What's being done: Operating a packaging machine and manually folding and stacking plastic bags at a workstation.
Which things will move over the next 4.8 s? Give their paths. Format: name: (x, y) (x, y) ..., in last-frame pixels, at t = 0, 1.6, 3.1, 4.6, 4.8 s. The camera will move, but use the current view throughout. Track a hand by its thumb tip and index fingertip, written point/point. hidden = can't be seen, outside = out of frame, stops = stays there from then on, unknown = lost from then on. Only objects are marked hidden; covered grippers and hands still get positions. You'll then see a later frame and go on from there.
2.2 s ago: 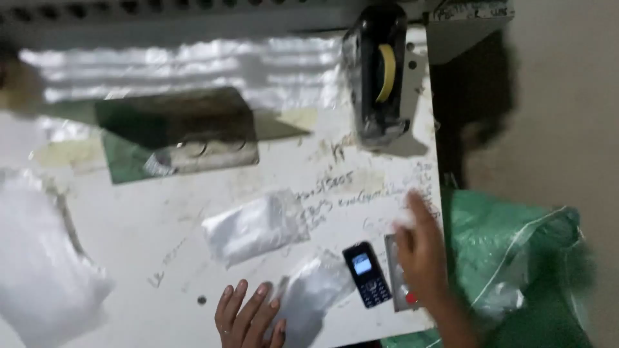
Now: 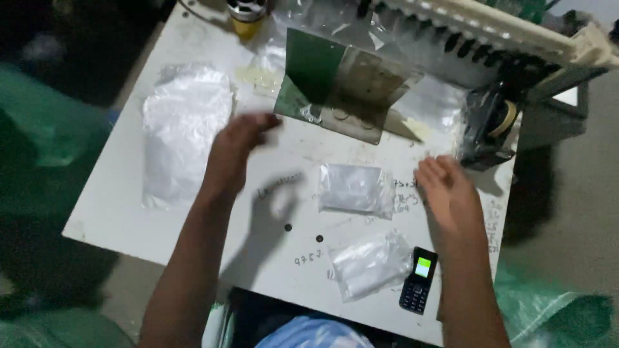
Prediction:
bundle of clear plastic bags: (433, 108) (399, 309) (345, 320) (370, 280) (333, 276)
bundle of clear plastic bags: (271, 53) (309, 220) (286, 243) stops
single clear plastic bag: hidden hidden hidden (255, 248) (296, 291)
left hand: (287, 153)/(296, 166) (312, 270)/(288, 219) (333, 320)/(334, 267) (246, 227)/(251, 225) (303, 263)/(298, 269)
right hand: (440, 176)/(427, 177) outside (334, 327)/(335, 307) (356, 279)/(365, 277) (330, 285)/(339, 278)

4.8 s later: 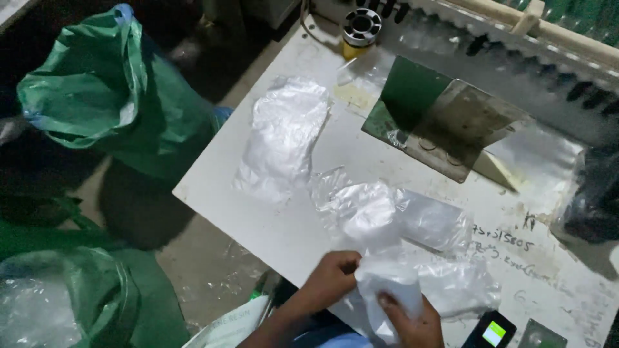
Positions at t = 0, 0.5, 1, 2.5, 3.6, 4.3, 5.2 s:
bundle of clear plastic bags: (390, 288) (390, 301) (395, 319) (453, 305) (474, 306) stops
bundle of clear plastic bags: (366, 215) (366, 215) (366, 215) (375, 231) (415, 329) (450, 336) (448, 338)
single clear plastic bag: (350, 290) (369, 286) (380, 300) hidden hidden hidden hidden
left hand: (362, 266)/(357, 270) (383, 268)/(378, 278) (401, 296)/(391, 299) (368, 233)/(328, 201) (378, 339)/outside (385, 343)/(393, 322) (388, 339)/(384, 322)
right hand: (384, 297)/(395, 294) (387, 324)/(390, 287) (392, 332)/(386, 298) (487, 332)/(491, 322) outside/(456, 321) outside/(412, 345) outside/(402, 322)

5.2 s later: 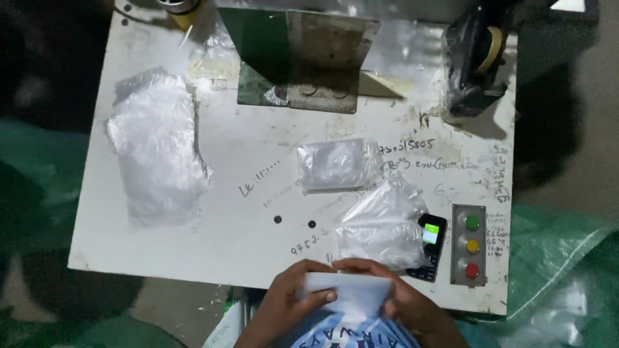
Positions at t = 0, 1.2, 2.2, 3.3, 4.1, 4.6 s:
bundle of clear plastic bags: (348, 292) (358, 247) (342, 245) (339, 250) (319, 223) (324, 243)
single clear plastic bag: hidden (171, 199) (304, 224) (315, 217) hidden hidden
left hand: (337, 293)/(331, 277) (163, 197)/(164, 201) (312, 228)/(310, 230) (340, 241)/(333, 238) (328, 250)/(323, 221) (318, 235)/(318, 215)
right hand: (380, 290)/(347, 268) (350, 245)/(350, 235) (346, 250)/(344, 234) (340, 248)/(343, 233) (341, 235)/(345, 215) (330, 265)/(332, 235)

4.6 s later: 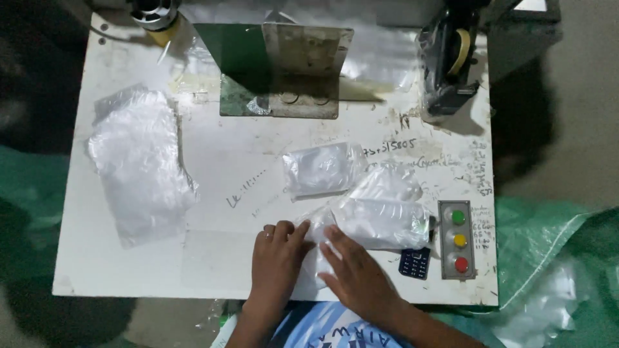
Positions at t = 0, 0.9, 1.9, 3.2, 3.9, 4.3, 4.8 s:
bundle of clear plastic bags: (385, 223) (385, 223) (385, 223) (385, 223) (385, 223) (343, 243) (331, 260)
bundle of clear plastic bags: (314, 251) (332, 277) (307, 246) (350, 279) (559, 303) stops
left hand: (307, 243)/(305, 223) (319, 258)/(313, 258) (314, 270)/(313, 270) (341, 277)/(342, 276) (360, 260)/(359, 253) (335, 263)/(336, 235) (322, 252)/(322, 235)
right hand: (322, 273)/(320, 242) (333, 260)/(333, 254) (488, 62)/(473, 84) (353, 262)/(362, 255) (450, 256)/(463, 245) (355, 247)/(359, 235) (337, 301)/(330, 277)

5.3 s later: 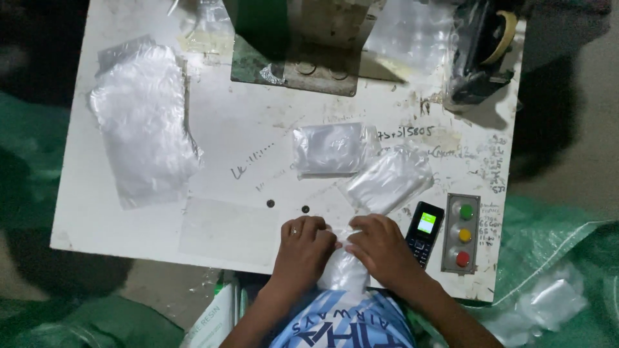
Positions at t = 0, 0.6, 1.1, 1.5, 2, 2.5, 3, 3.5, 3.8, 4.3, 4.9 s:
folded packet of clear plastic bags: (334, 149) (334, 149) (334, 149) (334, 149) (334, 149) (334, 149) (328, 163) (313, 187) (316, 203) stops
folded packet of clear plastic bags: (390, 182) (390, 182) (390, 182) (390, 182) (390, 182) (390, 182) (386, 182) (375, 179) stops
bundle of clear plastic bags: (342, 261) (343, 265) (339, 264) (311, 208) (322, 200) (368, 224) (463, 155) stops
bundle of clear plastic bags: hidden hidden hidden hidden hidden hidden (409, 30) (409, 30) (409, 30) outside (400, 134)
bundle of clear plastic bags: hidden hidden hidden hidden hidden hidden outside outside outside outside (282, 161)
left hand: (337, 243)/(330, 239) (335, 242)/(330, 230) (324, 253)/(316, 256) (317, 236)/(307, 233) (334, 226)/(330, 229) (342, 217)/(334, 209) (320, 187)/(309, 174) (299, 175)/(298, 161) outside/(204, 21) outside (275, 130)/(259, 128)
right hand: (349, 249)/(348, 239) (346, 246)/(350, 240) (403, 189)/(402, 181) (512, 64)/(508, 74) (402, 179)/(400, 192) (368, 219)/(377, 207) (362, 178)/(369, 164) (320, 207)/(324, 175) (444, 37)/(438, 49) (411, 20)/(406, 10) (441, 128)/(453, 106)

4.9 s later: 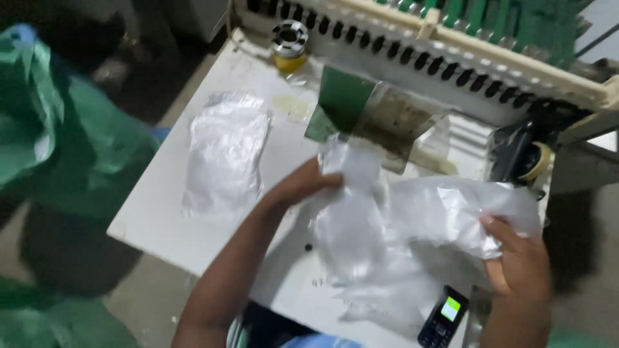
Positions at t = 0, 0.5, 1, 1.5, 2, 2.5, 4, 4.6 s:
bundle of clear plastic bags: (459, 213) (361, 332) (356, 302) (354, 321) (351, 298) (369, 268) (359, 329) (362, 317)
bundle of clear plastic bags: (348, 208) (341, 185) stops
left hand: (345, 182)/(330, 176) (346, 347)/outside (343, 324)/(341, 326) (341, 341)/outside (334, 301)/(323, 327) (349, 258)/(332, 275) (337, 325)/outside (345, 333)/(336, 321)
right hand: (484, 219)/(496, 204) (395, 313)/(392, 289) (410, 312)/(375, 291) (376, 332)/(379, 312) (401, 306)/(373, 294) (387, 259)/(387, 245) (394, 338)/(397, 312) (389, 347)/(365, 307)

